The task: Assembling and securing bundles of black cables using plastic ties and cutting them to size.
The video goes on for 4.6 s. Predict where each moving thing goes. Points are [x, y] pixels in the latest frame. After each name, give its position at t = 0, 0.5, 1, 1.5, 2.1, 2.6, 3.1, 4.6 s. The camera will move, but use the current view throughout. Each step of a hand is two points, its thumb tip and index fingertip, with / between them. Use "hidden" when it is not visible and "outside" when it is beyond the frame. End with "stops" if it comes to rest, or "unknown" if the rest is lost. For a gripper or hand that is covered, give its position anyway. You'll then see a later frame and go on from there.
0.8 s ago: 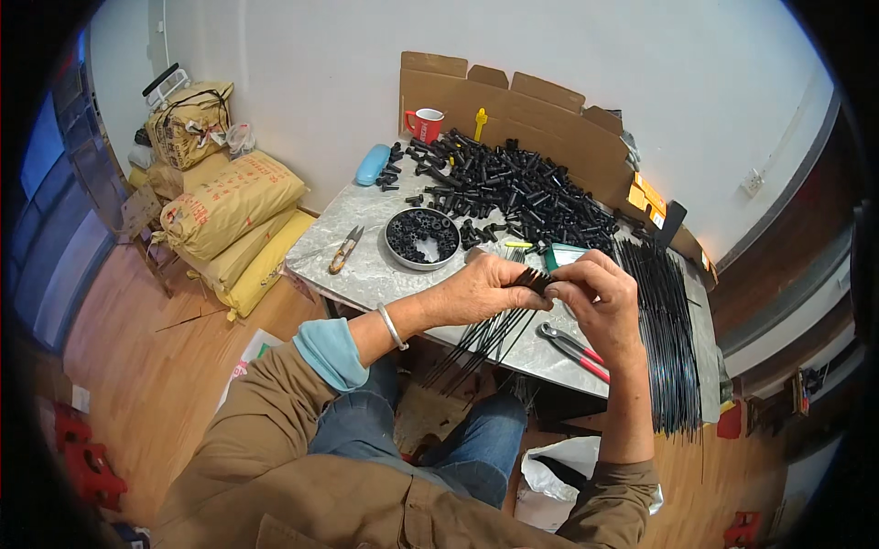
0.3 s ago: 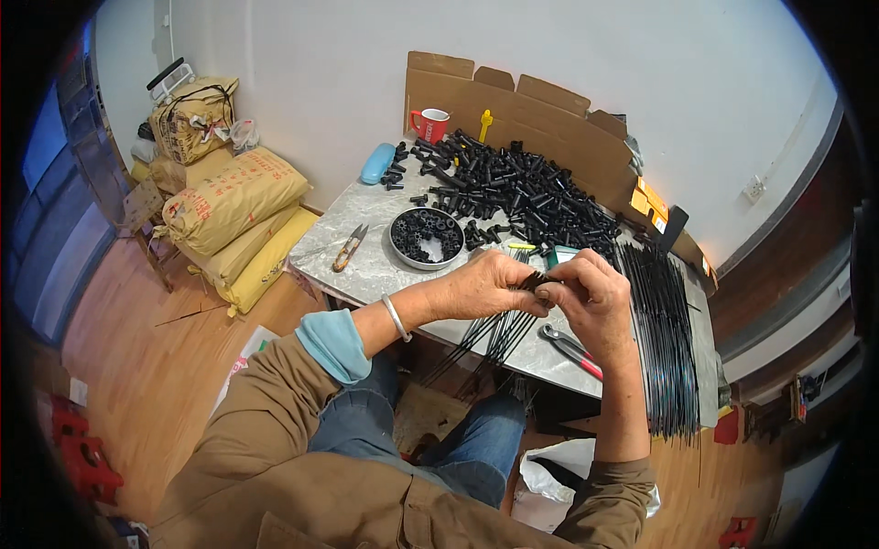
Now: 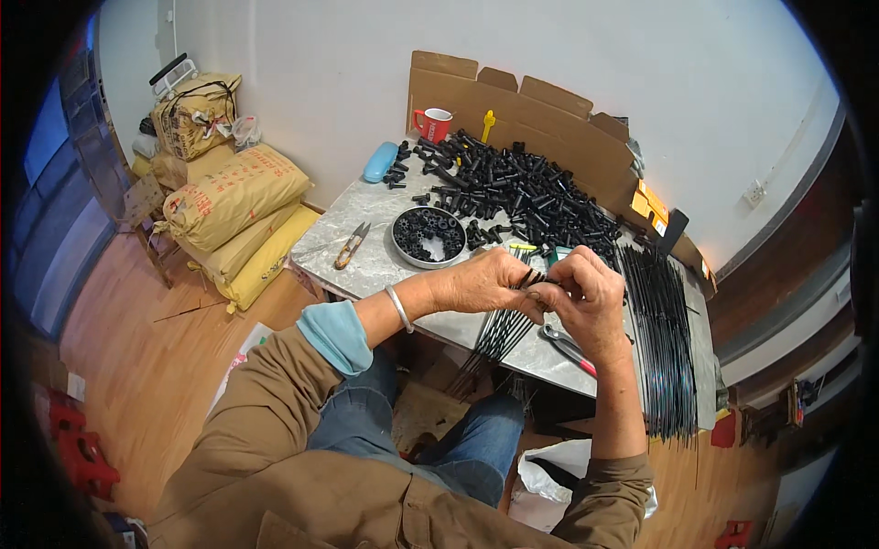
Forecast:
left hand: [536, 317]/[536, 307] [535, 320]/[537, 311] [540, 329]/[543, 317] [495, 366]/[513, 316] [506, 371]/[523, 314] [501, 369]/[517, 315] [486, 382]/[506, 330] [483, 389]/[501, 334]
right hand: [534, 288]/[557, 280] [543, 284]/[562, 279] [530, 271]/[548, 265] [606, 213]/[598, 211] [521, 232]/[533, 241] [529, 253]/[540, 254] [529, 249]/[533, 251] [543, 285]/[536, 278]

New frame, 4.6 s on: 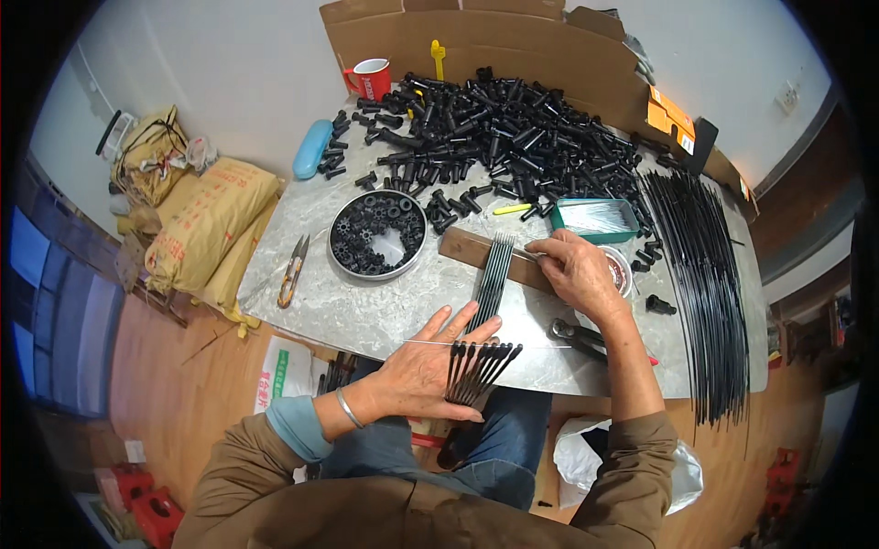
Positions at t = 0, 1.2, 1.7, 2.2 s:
right hand: [548, 259]/[538, 250] [537, 253]/[534, 249] [532, 256]/[529, 249] [534, 247]/[534, 244]

